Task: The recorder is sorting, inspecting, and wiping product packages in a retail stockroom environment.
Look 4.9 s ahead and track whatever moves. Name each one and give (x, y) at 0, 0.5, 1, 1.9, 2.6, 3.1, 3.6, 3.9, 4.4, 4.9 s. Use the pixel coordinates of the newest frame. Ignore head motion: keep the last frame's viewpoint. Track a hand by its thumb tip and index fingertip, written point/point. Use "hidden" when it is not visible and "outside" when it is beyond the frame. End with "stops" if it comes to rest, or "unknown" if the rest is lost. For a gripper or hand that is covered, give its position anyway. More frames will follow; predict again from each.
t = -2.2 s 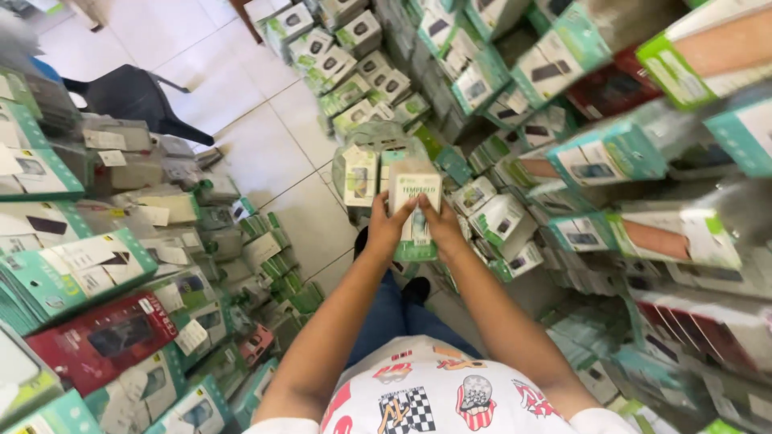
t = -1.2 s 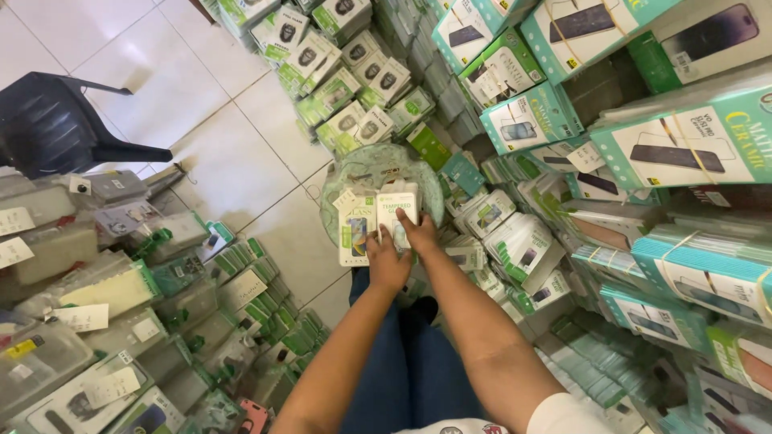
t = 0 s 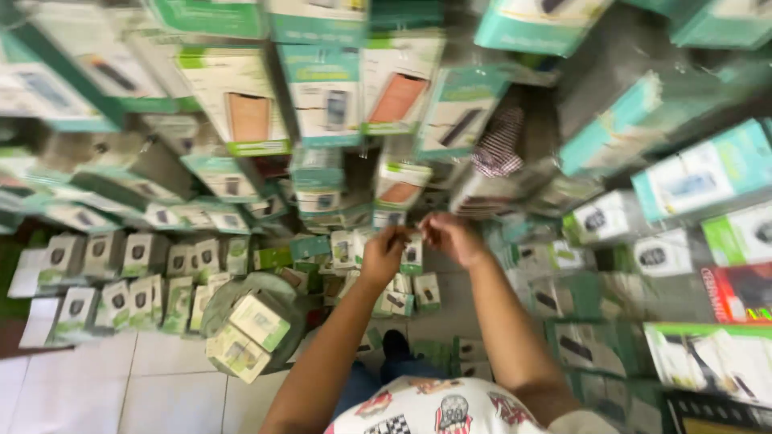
green tempered glass pack stack: hidden (624, 56) (621, 56) (638, 56) (674, 94) (680, 133) (614, 178) (494, 210) (228, 307) (282, 324)
left hand: (399, 242)/(408, 236) (523, 217)/(536, 204) (517, 211)/(529, 198) (613, 42)/(592, 36) (634, 99)/(620, 78) (635, 150)/(622, 127) (575, 183)/(563, 162) (476, 208)/(449, 185) (223, 301)/(220, 297) (291, 333)/(287, 337)
right hand: (432, 219)/(424, 222) (631, 101)/(605, 92) (624, 67)/(608, 57) (659, 73)/(618, 64) (655, 132)/(614, 116) (643, 176)/(605, 149) (608, 201)/(593, 173) (501, 187)/(484, 163) (236, 267)/(241, 242) (299, 315)/(296, 301)

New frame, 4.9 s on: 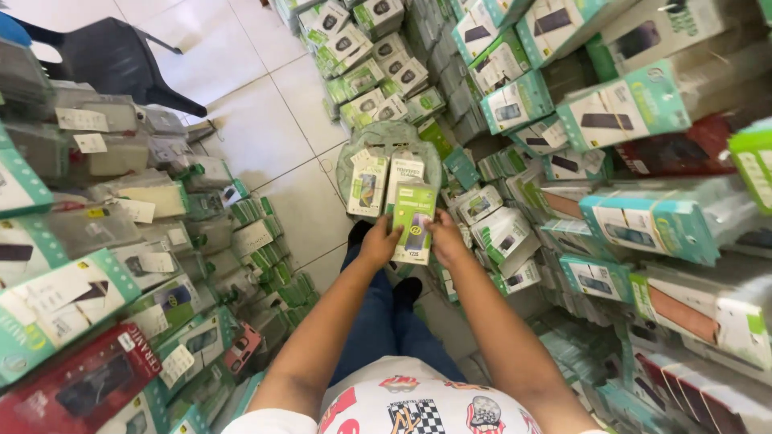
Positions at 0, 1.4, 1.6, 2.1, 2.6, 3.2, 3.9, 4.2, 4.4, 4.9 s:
green tempered glass pack stack: (414, 222) (410, 167) (409, 160) (429, 147) stops
cream plastic glass-protector case bundle: (368, 186) (376, 177) (375, 179) (372, 183) (364, 196) (395, 193) (415, 183) stops
small white paper label: (362, 159) (362, 159) (362, 159) (373, 166) (364, 181) (388, 180) (423, 179) (425, 173) (431, 175) (431, 172)
left hand: (402, 226)/(392, 219) (375, 182)/(354, 189) (369, 181)/(354, 189) (361, 188)/(351, 189) (353, 210)/(348, 197) (369, 190)/(383, 169) (413, 169)/(397, 151) (415, 162)/(396, 146) (422, 166)/(403, 149) (420, 187)/(412, 149)
right hand: (421, 221)/(428, 207) (416, 198)/(433, 179) (414, 193)/(438, 170) (366, 195)/(384, 197) (366, 191)/(388, 187) (416, 199)/(441, 160) (429, 195)/(445, 180) (432, 188)/(448, 177) (438, 187)/(455, 175) (423, 182)/(434, 155)

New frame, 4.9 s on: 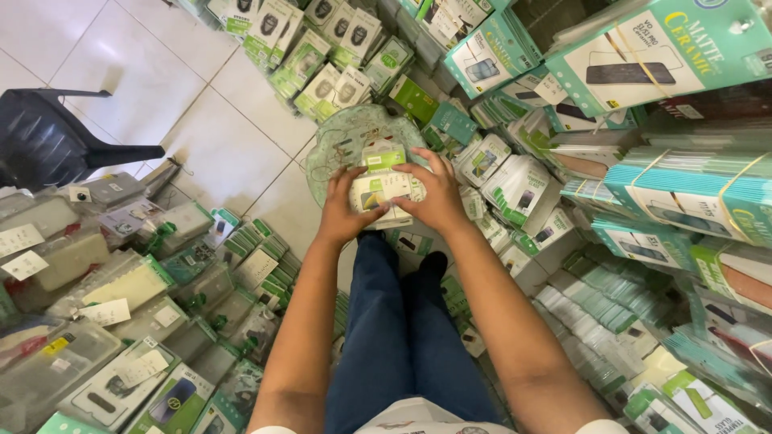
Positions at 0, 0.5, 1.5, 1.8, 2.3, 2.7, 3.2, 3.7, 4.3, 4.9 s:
cream plastic glass-protector case bundle: (386, 197) (397, 194) (397, 192) (395, 192) (386, 191) (386, 191) (387, 192) (389, 184) (389, 180) (491, 245)
small white paper label: (397, 186) (432, 178) (400, 227) (400, 229) (365, 252) hidden hidden hidden hidden hidden
left hand: (388, 211)/(365, 167) (391, 227)/(369, 168) (383, 223)/(376, 164) (386, 231)/(365, 160) (359, 259)/(358, 253) (336, 208)/(323, 200) (371, 222)/(376, 163) (374, 217)/(365, 163) (374, 210)/(368, 155) (481, 287)/(463, 216)
right hand: (390, 202)/(393, 168) (440, 178)/(449, 173) (408, 223)/(418, 222) (411, 234)/(416, 229) (377, 259)/(381, 250) (413, 280)/(415, 270) (433, 303)/(433, 295) (454, 325)/(454, 315) (447, 324)/(448, 314) (492, 296)/(498, 266)

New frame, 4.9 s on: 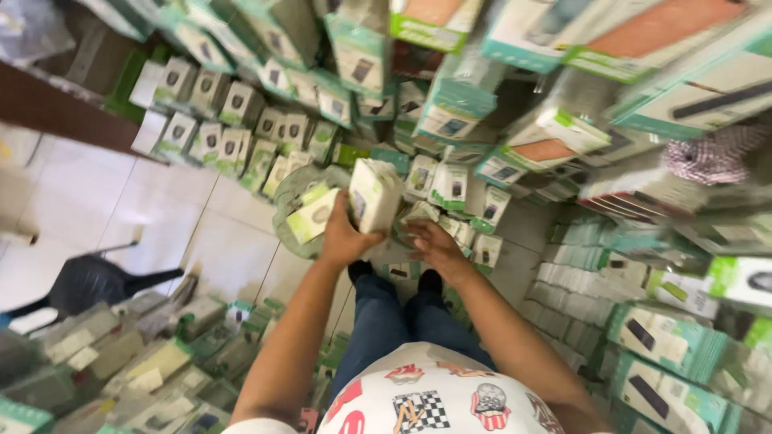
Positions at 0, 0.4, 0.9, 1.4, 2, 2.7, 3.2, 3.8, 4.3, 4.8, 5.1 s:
cream plastic glass-protector case bundle: (373, 198) (505, 225) (561, 220) (538, 209) (476, 199) (452, 189) (479, 256) (493, 255) (435, 230) (434, 228) (428, 231)
left hand: (385, 230)/(352, 192) (518, 242)/(478, 192) (572, 202)/(549, 184) (551, 199)/(525, 183) (466, 187)/(447, 182) (438, 176)/(437, 173) (469, 237)/(478, 231) (498, 246)/(490, 234) (303, 217)/(305, 220) (283, 217)/(282, 215) (312, 199)/(310, 193)
right hand: (417, 243)/(417, 223) (500, 236)/(513, 209) (588, 236)/(605, 224) (529, 262)/(523, 249) (537, 277)/(536, 274) (517, 283)/(517, 281) (545, 247)/(549, 245) (536, 249)/(517, 245) (426, 245)/(434, 228) (423, 238)/(432, 227) (415, 235)/(424, 227)

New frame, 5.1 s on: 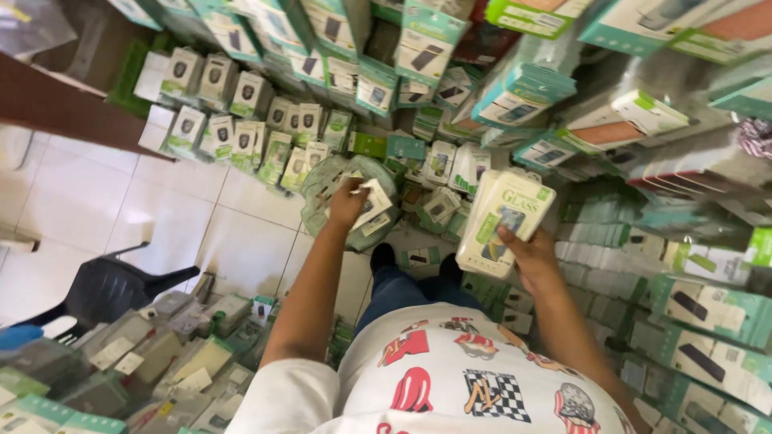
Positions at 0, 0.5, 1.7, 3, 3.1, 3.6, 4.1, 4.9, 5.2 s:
cream plastic glass-protector case bundle: (504, 224) (464, 223) (364, 195) (363, 191) (362, 189) (353, 200) stops
left hand: (367, 188)/(361, 181) (454, 265)/(438, 197) (360, 226)/(347, 181) (370, 214)/(346, 175) (373, 212)/(342, 169) (305, 197)/(328, 201) (328, 177)/(318, 196) (322, 178)/(313, 195) (341, 190)/(311, 181)
right hand: (496, 229)/(503, 220) (455, 232)/(465, 225) (430, 252)/(425, 240) (455, 252)/(451, 245) (455, 252)/(451, 245) (462, 258)/(458, 249) (440, 245)/(440, 238) (374, 194)/(388, 184) (373, 191)/(389, 183)

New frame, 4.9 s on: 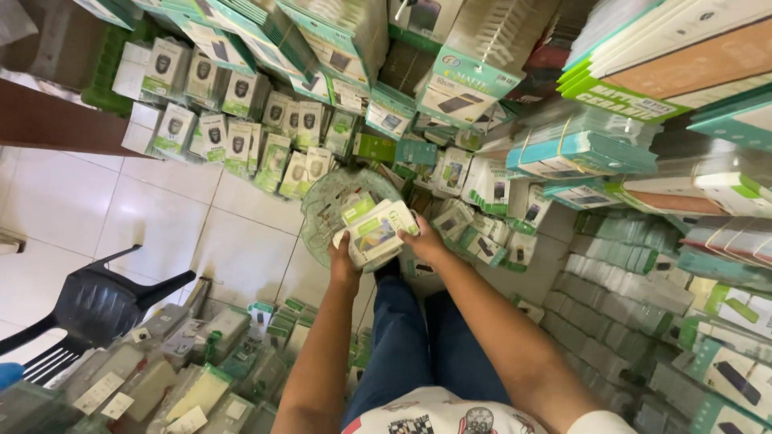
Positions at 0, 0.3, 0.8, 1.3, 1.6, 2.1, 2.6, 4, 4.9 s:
cream plastic glass-protector case bundle: (378, 233) (376, 236) (392, 228) (420, 231) (582, 310) outside outside (752, 320) (627, 211)
red and white checkered cloth: hidden hidden hidden outside outside (754, 300) (741, 277) (729, 232) (603, 230)
left hand: (343, 226)/(331, 235) (364, 237)/(329, 221) (395, 260)/(382, 223) (427, 262)/(388, 216) (572, 318)/(606, 282) (770, 298)/outside (750, 244)/outside outside (600, 186)/(645, 182)
right hand: (399, 231)/(411, 214) (399, 232)/(413, 215) (480, 285)/(488, 273) (669, 329)/(664, 307) outside outside outside outside/(771, 301) (659, 329)/(627, 319)

